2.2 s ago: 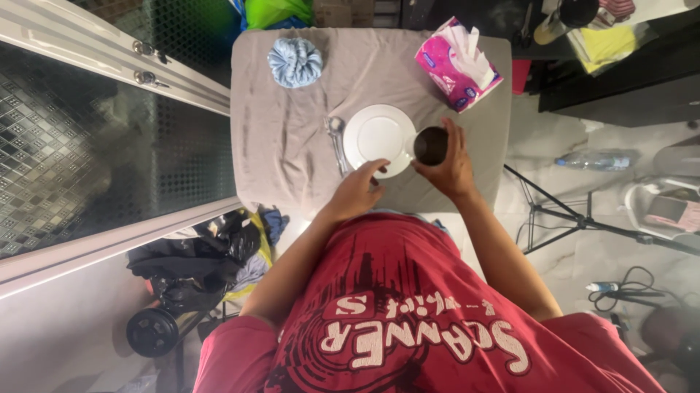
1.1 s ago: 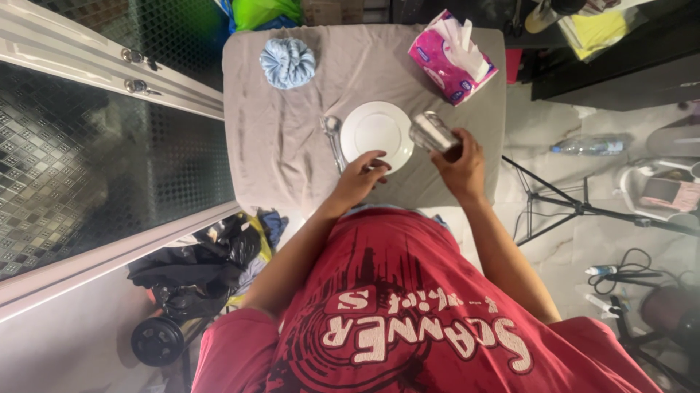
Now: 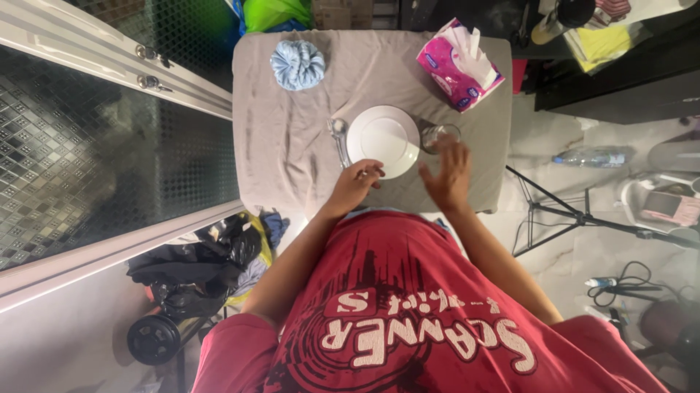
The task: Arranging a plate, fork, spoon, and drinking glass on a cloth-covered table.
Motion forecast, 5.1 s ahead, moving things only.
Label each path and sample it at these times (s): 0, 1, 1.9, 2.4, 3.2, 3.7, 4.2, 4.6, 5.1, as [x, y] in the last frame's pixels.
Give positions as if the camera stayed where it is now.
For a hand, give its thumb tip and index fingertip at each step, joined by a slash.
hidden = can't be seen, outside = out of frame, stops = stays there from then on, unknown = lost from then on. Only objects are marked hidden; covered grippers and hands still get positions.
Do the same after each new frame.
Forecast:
left hand: [375, 173]/[382, 167] [374, 174]/[379, 169] [370, 175]/[375, 170] [373, 176]/[379, 170] [375, 166]/[379, 154] [371, 166]/[375, 156] stops
right hand: [421, 163]/[434, 142] [401, 192]/[401, 182] [401, 192]/[401, 182] [402, 189]/[402, 179] [421, 157]/[411, 157] [464, 147]/[454, 162] [469, 148]/[458, 170] [457, 146]/[455, 163] [456, 149]/[453, 160]

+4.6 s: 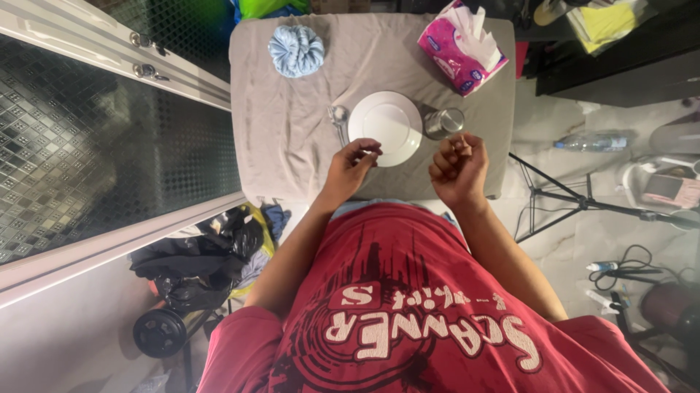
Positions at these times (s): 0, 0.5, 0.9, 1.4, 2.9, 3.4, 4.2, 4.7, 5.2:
right hand: [465, 134]/[462, 150] [464, 136]/[461, 148] [469, 139]/[468, 151] [466, 146]/[465, 157] [452, 144]/[451, 154] stops

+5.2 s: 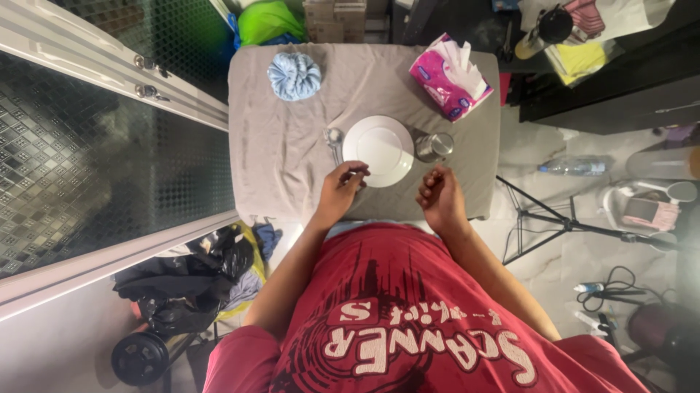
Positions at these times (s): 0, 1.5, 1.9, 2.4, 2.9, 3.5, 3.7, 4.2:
stainless steel cup: [435, 146] [435, 146] [435, 146] [435, 146] [435, 146] [435, 146] [433, 146] [447, 182]
left hand: [362, 175]/[365, 168] [362, 175]/[366, 167] [361, 175]/[365, 167] [361, 176]/[366, 168] [370, 177]/[371, 171] [372, 174]/[366, 161] [375, 186]/[369, 167] [370, 195]/[367, 168]
right hand: [438, 167]/[437, 178] [439, 167]/[438, 177] [439, 169]/[437, 178] [435, 169]/[434, 178] [431, 172]/[424, 172] [445, 155]/[469, 150] [425, 154]/[444, 127] [435, 192]/[465, 181]

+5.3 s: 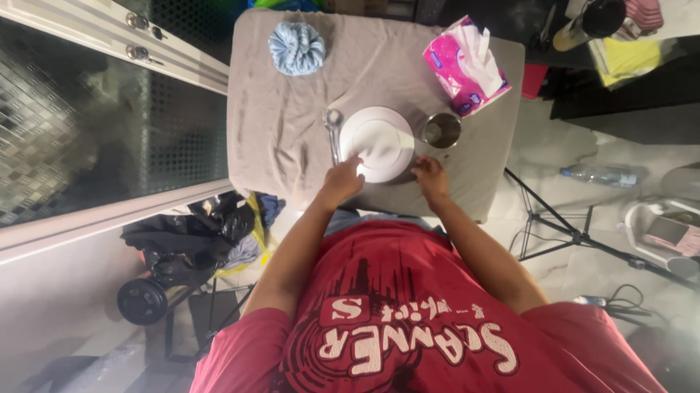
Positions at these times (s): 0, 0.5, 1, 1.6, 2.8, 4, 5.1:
round white plate: [376, 144] [371, 145] [365, 140] [359, 143] [361, 135] [361, 129] [361, 129]
metal spoon: [334, 136] [334, 136] [334, 136] [334, 136] [334, 136] [313, 124] [351, 145]
metal fork: hidden hidden hidden hidden [325, 137] [315, 127] [349, 148]
left hand: [361, 177]/[360, 160] [363, 175]/[345, 140] [355, 171]/[343, 140] [359, 177]/[358, 159] [330, 172]/[326, 163] [318, 148]/[308, 139] [348, 164]/[349, 163]
right hand: [413, 169]/[418, 158] [407, 158]/[408, 147] [394, 151]/[406, 134] [372, 128]/[400, 125] [367, 174]/[358, 163] [392, 195]/[393, 182] [348, 173]/[345, 168]

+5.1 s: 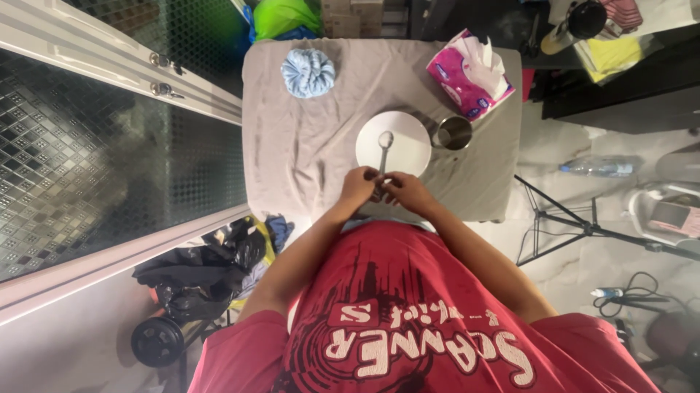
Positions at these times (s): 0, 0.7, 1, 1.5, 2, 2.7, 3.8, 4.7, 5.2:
metal fork: [383, 162] [398, 164] [396, 163] [395, 164] [399, 158] stops
left hand: [382, 177]/[381, 177] [380, 177]/[377, 176] [381, 179]/[379, 178] [382, 178]/[381, 177] [384, 173]/[381, 172] [363, 173]/[365, 169] [389, 192]/[391, 186] [388, 191]/[389, 185] [379, 174]/[383, 167]
right hand: [384, 185]/[379, 181] [400, 185]/[398, 183] [395, 182]/[397, 180] [395, 178]/[396, 178] [397, 175]/[400, 175] [419, 184]/[416, 179] [403, 187]/[401, 181] [404, 190]/[402, 184] [412, 171]/[409, 166]

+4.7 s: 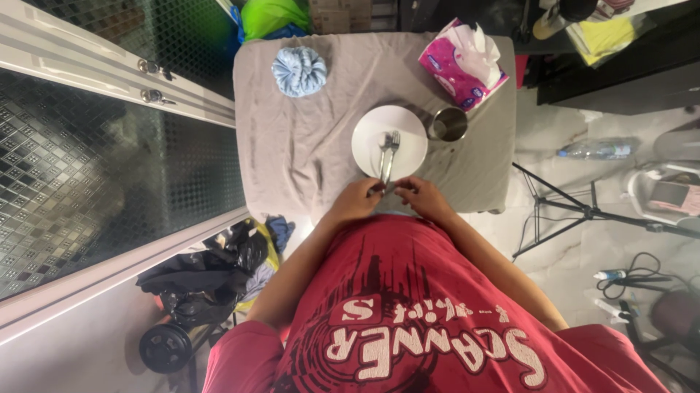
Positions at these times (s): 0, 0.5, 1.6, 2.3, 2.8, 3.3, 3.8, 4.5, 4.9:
left hand: [381, 193]/[383, 187] [371, 178]/[375, 170] [371, 176]/[376, 167] [370, 176]/[375, 168] [372, 175]/[377, 167] [380, 179]/[379, 172] [392, 191]/[383, 169] [392, 184]/[386, 161] [378, 192]/[374, 167]
right hand: [398, 191]/[396, 185] [405, 172]/[402, 167] [409, 170]/[404, 165] [408, 171]/[403, 166] [408, 170]/[404, 165] [396, 176]/[396, 165] [388, 173]/[384, 163] [397, 171]/[393, 164] [387, 170]/[387, 161]

